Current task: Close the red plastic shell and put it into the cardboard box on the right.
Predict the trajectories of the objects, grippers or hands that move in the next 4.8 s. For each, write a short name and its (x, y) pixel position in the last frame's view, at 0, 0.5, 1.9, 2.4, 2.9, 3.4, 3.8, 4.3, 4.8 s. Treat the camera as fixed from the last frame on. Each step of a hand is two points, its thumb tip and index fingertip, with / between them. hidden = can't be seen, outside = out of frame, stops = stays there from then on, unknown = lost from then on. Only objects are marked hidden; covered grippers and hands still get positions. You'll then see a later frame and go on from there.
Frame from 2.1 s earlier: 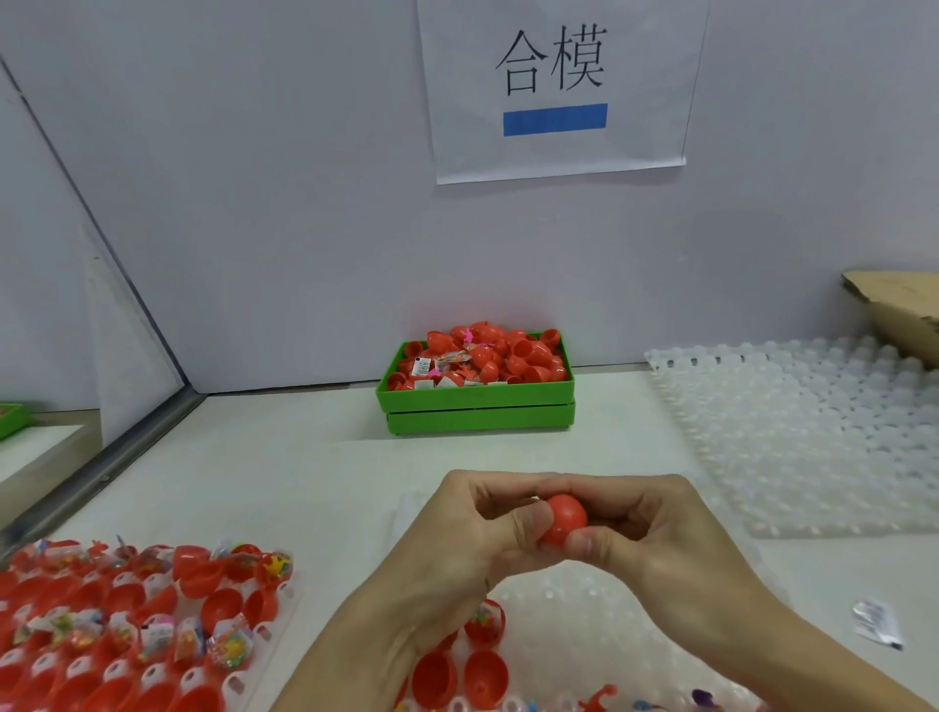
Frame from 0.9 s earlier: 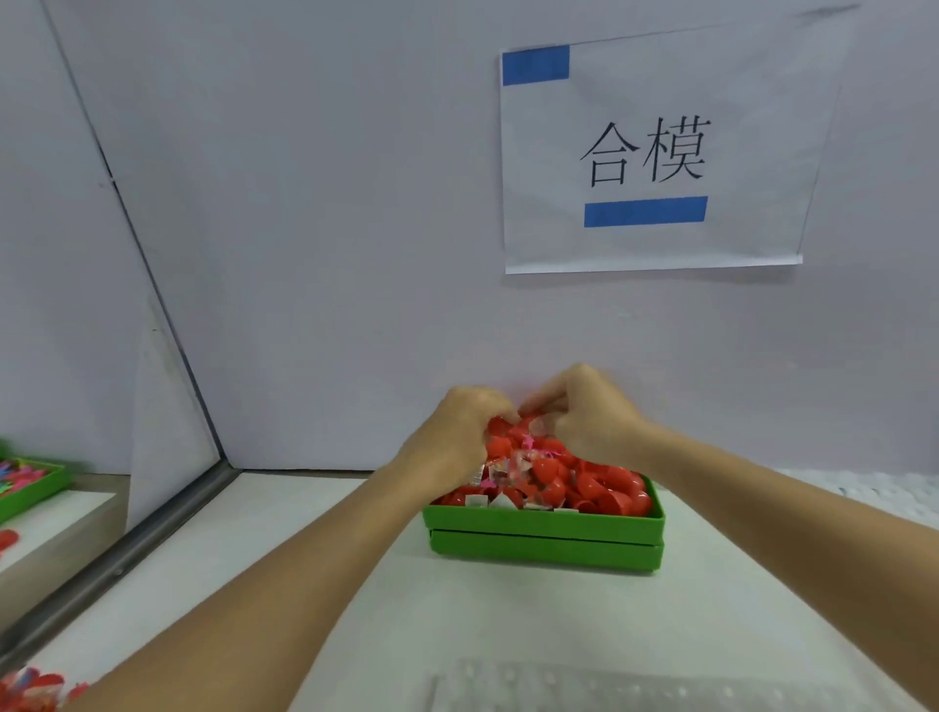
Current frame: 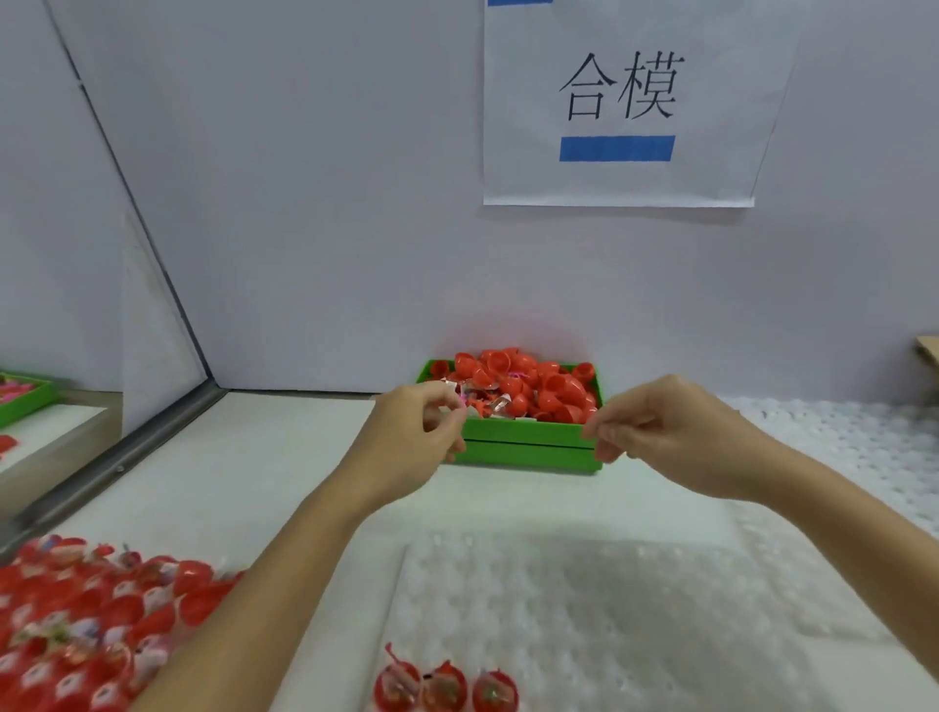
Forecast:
red plastic egg shell: (494, 694) (494, 694) (582, 600) (588, 619) (593, 618) (596, 625) (601, 602) (611, 608) (617, 607)
left hand: (457, 412)/(468, 424) (476, 573)/(502, 582) (599, 650)/(625, 576) (613, 686)/(639, 605) (616, 684)/(621, 640) (618, 684)/(651, 642) (618, 659)/(615, 586) (640, 673)/(638, 629) (646, 673)/(644, 624)
right hand: (607, 430)/(583, 448) (556, 680)/(531, 640) (608, 641)/(600, 612) (623, 656)/(614, 620) (634, 654)/(624, 625) (652, 606)/(628, 632) (633, 649)/(641, 627) (631, 682)/(642, 627) (644, 659)/(645, 631)

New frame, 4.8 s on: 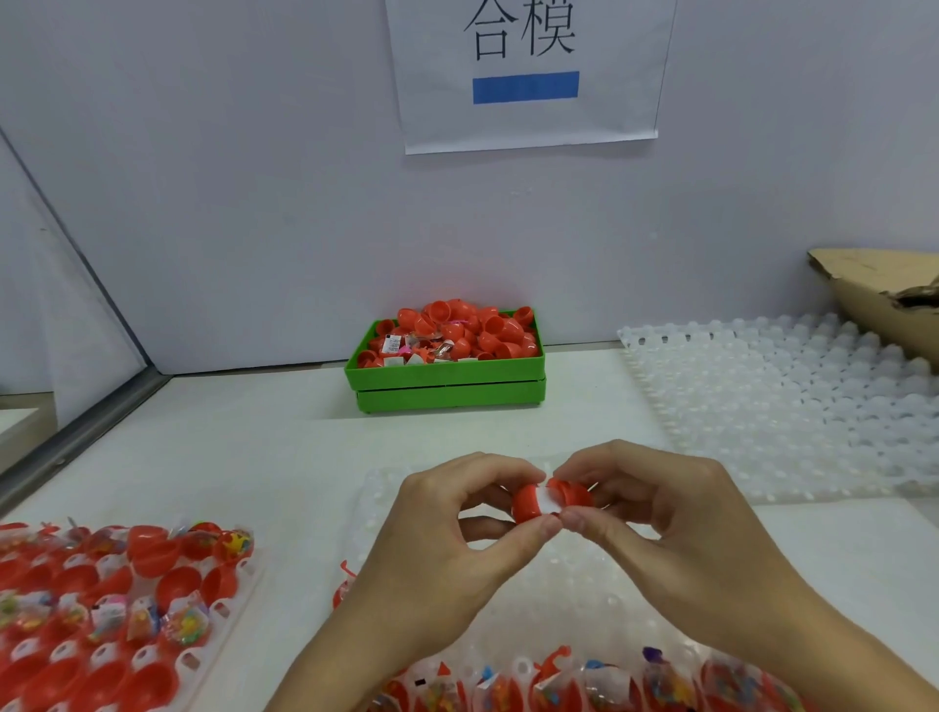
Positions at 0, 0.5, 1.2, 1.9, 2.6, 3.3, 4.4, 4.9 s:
red plastic egg shell: (552, 501) (550, 504) (553, 503) (544, 502) (539, 490) (532, 485) (532, 507) (535, 495)
left hand: (558, 523)/(557, 487) (549, 520)/(551, 504) (547, 526)/(553, 468) (554, 544)/(549, 478) (567, 539)/(535, 457) (535, 504)/(541, 453) (530, 533)/(522, 514) (554, 511)/(528, 492)
right hand: (558, 515)/(555, 489) (549, 523)/(553, 486) (553, 532)/(551, 481) (546, 524)/(539, 494) (532, 512)/(513, 454) (533, 509)/(515, 417) (557, 516)/(519, 486) (509, 515)/(496, 488)

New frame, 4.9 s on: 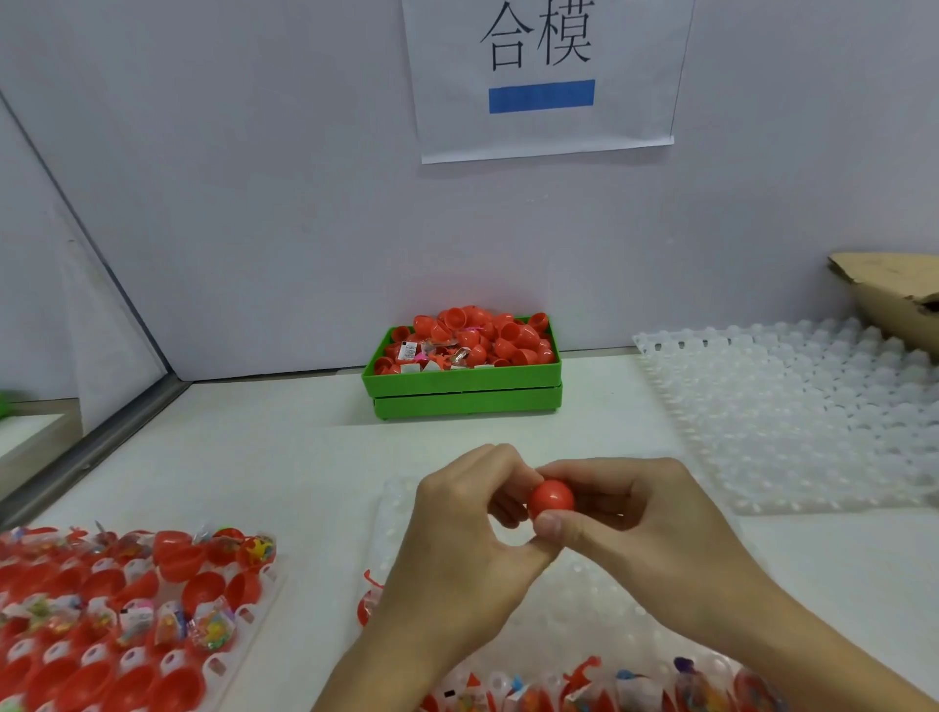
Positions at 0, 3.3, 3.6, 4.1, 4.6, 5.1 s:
red plastic egg shell: (550, 502) outside hidden hidden hidden hidden
red plastic egg shell: (424, 654) (424, 654) (424, 654) (424, 654) (443, 545) (548, 528)

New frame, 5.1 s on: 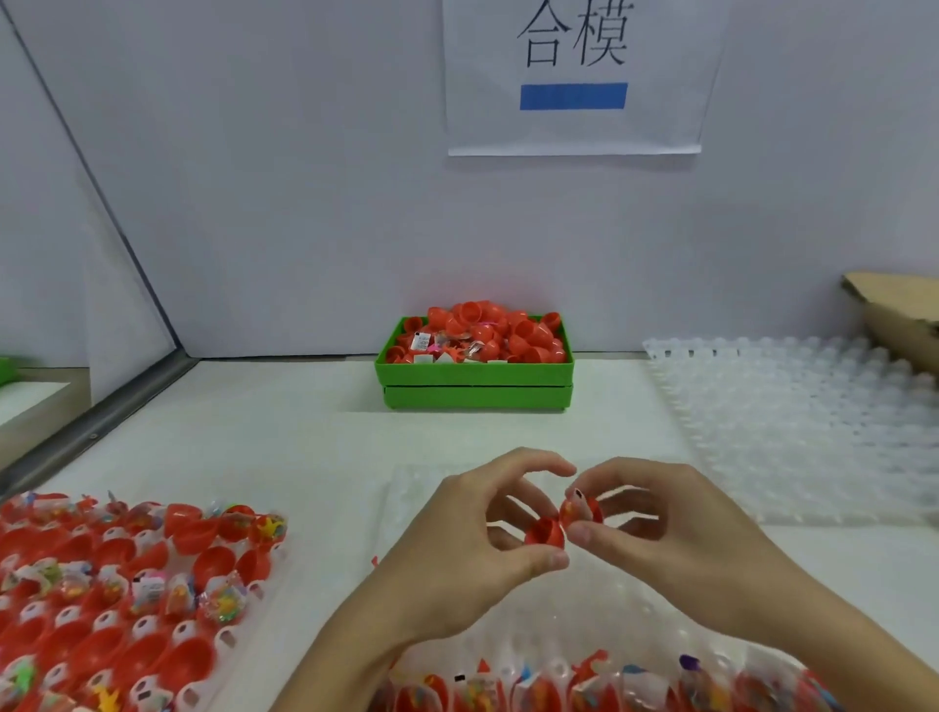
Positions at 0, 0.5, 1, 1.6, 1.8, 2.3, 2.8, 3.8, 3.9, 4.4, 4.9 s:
red plastic egg shell: (563, 523) (569, 528) (572, 527) (570, 522) (567, 512) (557, 507) (564, 508) (573, 504) stops
left hand: (569, 554)/(580, 473) (582, 558)/(604, 490) (584, 555)/(608, 488) (579, 539)/(610, 493) (573, 535)/(584, 460) (589, 516)/(581, 489) (581, 508)/(588, 499) (605, 533)/(588, 479) (597, 525)/(590, 478) (591, 533)/(591, 501) (579, 523)/(594, 491)
right hand: (566, 530)/(564, 515) (600, 490)/(578, 503) (605, 498)/(582, 503) (613, 484)/(576, 494) (609, 499)/(584, 487) (594, 515)/(580, 501) (600, 518)/(585, 498) (601, 519)/(591, 495) (602, 520)/(592, 495) (590, 532)/(591, 500) (593, 521)/(593, 496)

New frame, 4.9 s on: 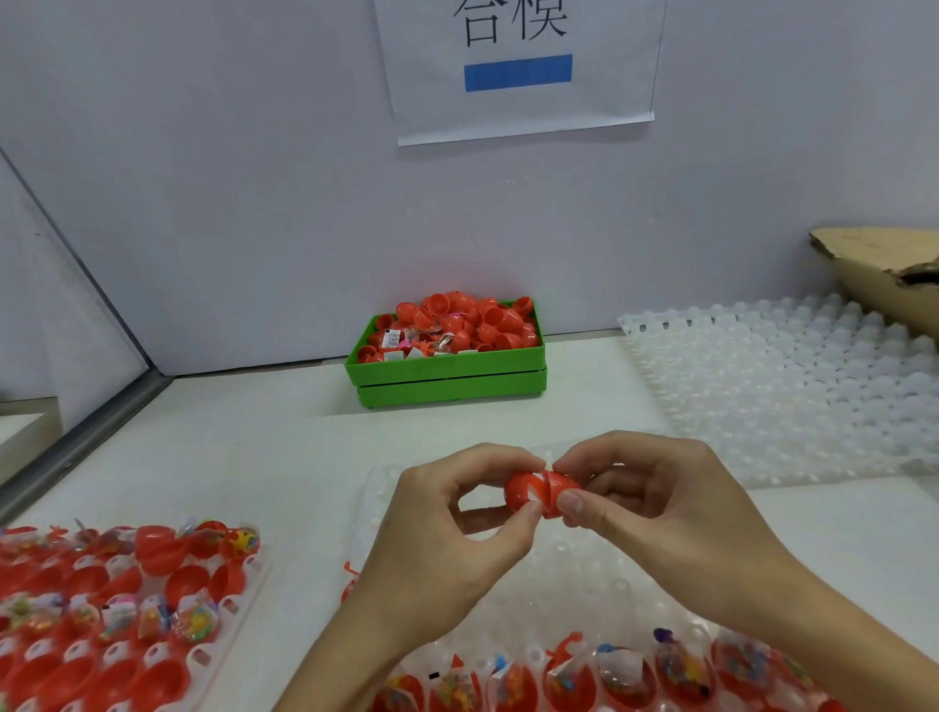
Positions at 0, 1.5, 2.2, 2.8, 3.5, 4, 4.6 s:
left hand: (540, 508)/(554, 474) (544, 497)/(546, 502) (560, 502)/(565, 471) (566, 512)/(547, 459) (563, 514)/(561, 471) (570, 509)/(563, 459) (568, 530)/(559, 457)

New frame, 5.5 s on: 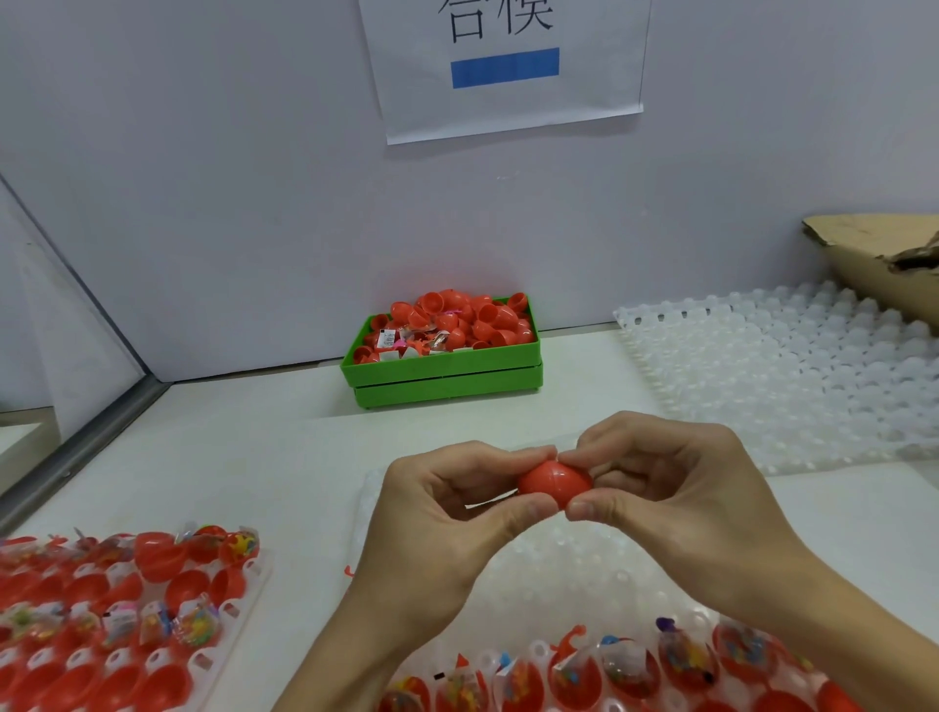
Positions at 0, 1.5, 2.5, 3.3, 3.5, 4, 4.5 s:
red plastic egg shell: (555, 483) (563, 467) (554, 460) (548, 468) (544, 463) (548, 467) (550, 471)
left hand: (559, 509)/(558, 454) (567, 503)/(574, 432) (564, 500)/(551, 426) (563, 500)/(546, 435) (555, 501)/(548, 436) (563, 494)/(552, 428) (559, 505)/(553, 442)
right hand: (569, 521)/(564, 476) (566, 483)/(528, 446) (572, 435)/(521, 472) (559, 469)/(541, 453) (561, 465)/(538, 454) (563, 470)/(544, 462) (563, 480)/(548, 467)

